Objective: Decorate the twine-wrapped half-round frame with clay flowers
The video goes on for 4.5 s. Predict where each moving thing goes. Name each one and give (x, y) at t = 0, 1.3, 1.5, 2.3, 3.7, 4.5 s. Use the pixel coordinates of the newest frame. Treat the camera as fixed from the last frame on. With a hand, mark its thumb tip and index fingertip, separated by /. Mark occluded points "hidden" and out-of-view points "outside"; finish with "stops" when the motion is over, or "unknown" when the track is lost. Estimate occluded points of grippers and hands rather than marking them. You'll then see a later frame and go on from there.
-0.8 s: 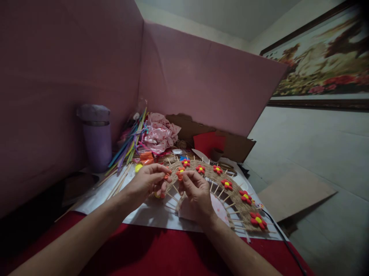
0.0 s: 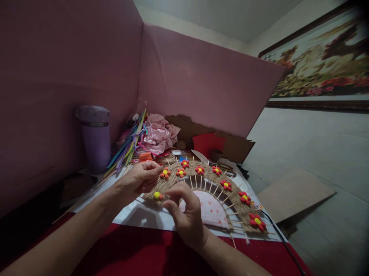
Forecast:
orange clay petal: (162, 169) (160, 168) (163, 172) (168, 173) (167, 176) (173, 175)
left hand: (165, 168)/(156, 177) (164, 166)/(162, 171) (167, 173)/(163, 172) (169, 175)/(167, 176) (169, 175)/(166, 184) (159, 170)/(161, 168)
right hand: (164, 202)/(166, 197) (142, 242)/(143, 240) (147, 235)/(145, 233) (173, 172)/(167, 172) (171, 180)/(168, 180) (174, 176)/(173, 174)

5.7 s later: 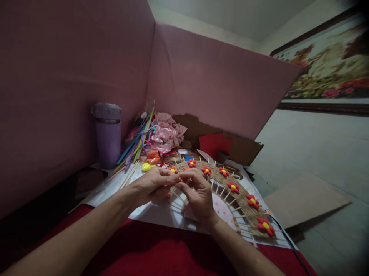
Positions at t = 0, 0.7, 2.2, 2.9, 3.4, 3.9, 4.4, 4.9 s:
orange clay petal: (179, 179) (180, 179) (179, 178) (179, 178) (177, 178) (170, 188) stops
left hand: (180, 176)/(169, 186) (180, 177)/(170, 186) (180, 175)/(170, 184) (180, 176)/(169, 184) (178, 171)/(172, 181) (162, 176)/(152, 184) (156, 182)/(155, 190) (157, 182)/(154, 190)
right hand: (177, 182)/(178, 178) (178, 181)/(180, 179) (179, 179)/(180, 178) (179, 180)/(179, 178) (179, 180)/(179, 179) (175, 188)/(169, 191) (174, 190)/(169, 194) (175, 195)/(165, 191)

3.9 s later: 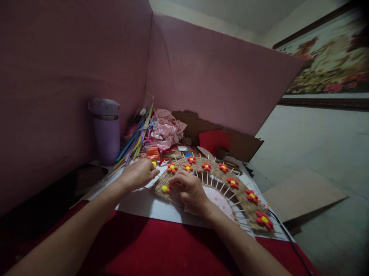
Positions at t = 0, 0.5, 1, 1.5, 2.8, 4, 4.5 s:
left hand: (161, 172)/(152, 181) (156, 179)/(155, 186) stops

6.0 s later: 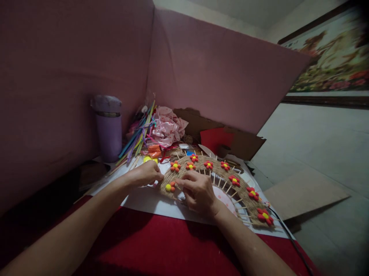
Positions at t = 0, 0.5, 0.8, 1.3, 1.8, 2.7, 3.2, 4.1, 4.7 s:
left hand: (164, 179)/(158, 183) (163, 179)/(157, 182) (163, 179)/(158, 183) (163, 165)/(160, 169) (177, 158)/(171, 168) (188, 172)/(177, 181) (173, 156)/(170, 159) (184, 170)/(177, 180) (180, 164)/(175, 169)
right hand: (185, 187)/(174, 185) (183, 191)/(172, 188) (180, 193)/(171, 191) (189, 184)/(178, 175) (188, 177)/(184, 168) (181, 179)/(178, 177) (185, 174)/(185, 174) (183, 176)/(181, 174) (187, 173)/(186, 174)

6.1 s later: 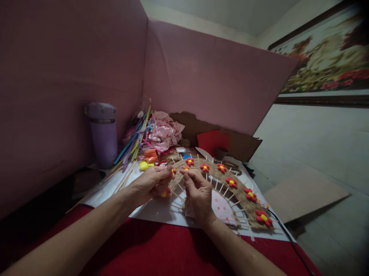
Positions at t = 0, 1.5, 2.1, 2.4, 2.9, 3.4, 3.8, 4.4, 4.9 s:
orange clay petal: (183, 171) (170, 166) (162, 176) (163, 186) (163, 188) (163, 189) (163, 187) (163, 187) (165, 185)
left hand: (174, 168)/(171, 180) (171, 163)/(171, 169) (165, 179)/(165, 179) (164, 187)/(164, 185) (163, 187)/(165, 187) (163, 188)/(165, 189) (165, 182)/(154, 190) (157, 187)/(170, 171) (161, 186)/(171, 171)
right hand: (185, 174)/(180, 172) (182, 178)/(181, 179) (181, 175)/(181, 178) (181, 175)/(181, 179) (181, 176)/(181, 180) (181, 175)/(181, 179) (181, 176)/(181, 179) (181, 190)/(168, 185) (173, 195)/(163, 188)

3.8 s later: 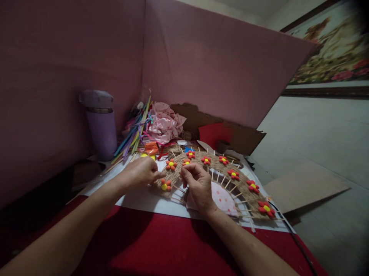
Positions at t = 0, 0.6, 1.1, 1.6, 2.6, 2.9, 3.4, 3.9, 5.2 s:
left hand: (166, 174)/(155, 182) (158, 180)/(171, 163) (162, 179)/(172, 164) (164, 177)/(170, 164) (173, 175)/(169, 164) (167, 176)/(169, 165) (172, 173)/(169, 167) (174, 175)/(170, 169) (148, 139)/(148, 142)
right hand: (183, 168)/(182, 172) (182, 182)/(170, 177) (175, 187)/(164, 181) (178, 183)/(166, 177) (182, 180)/(170, 172) (178, 183)/(167, 176) (181, 179)/(169, 172) (183, 175)/(174, 165) (195, 174)/(186, 162)

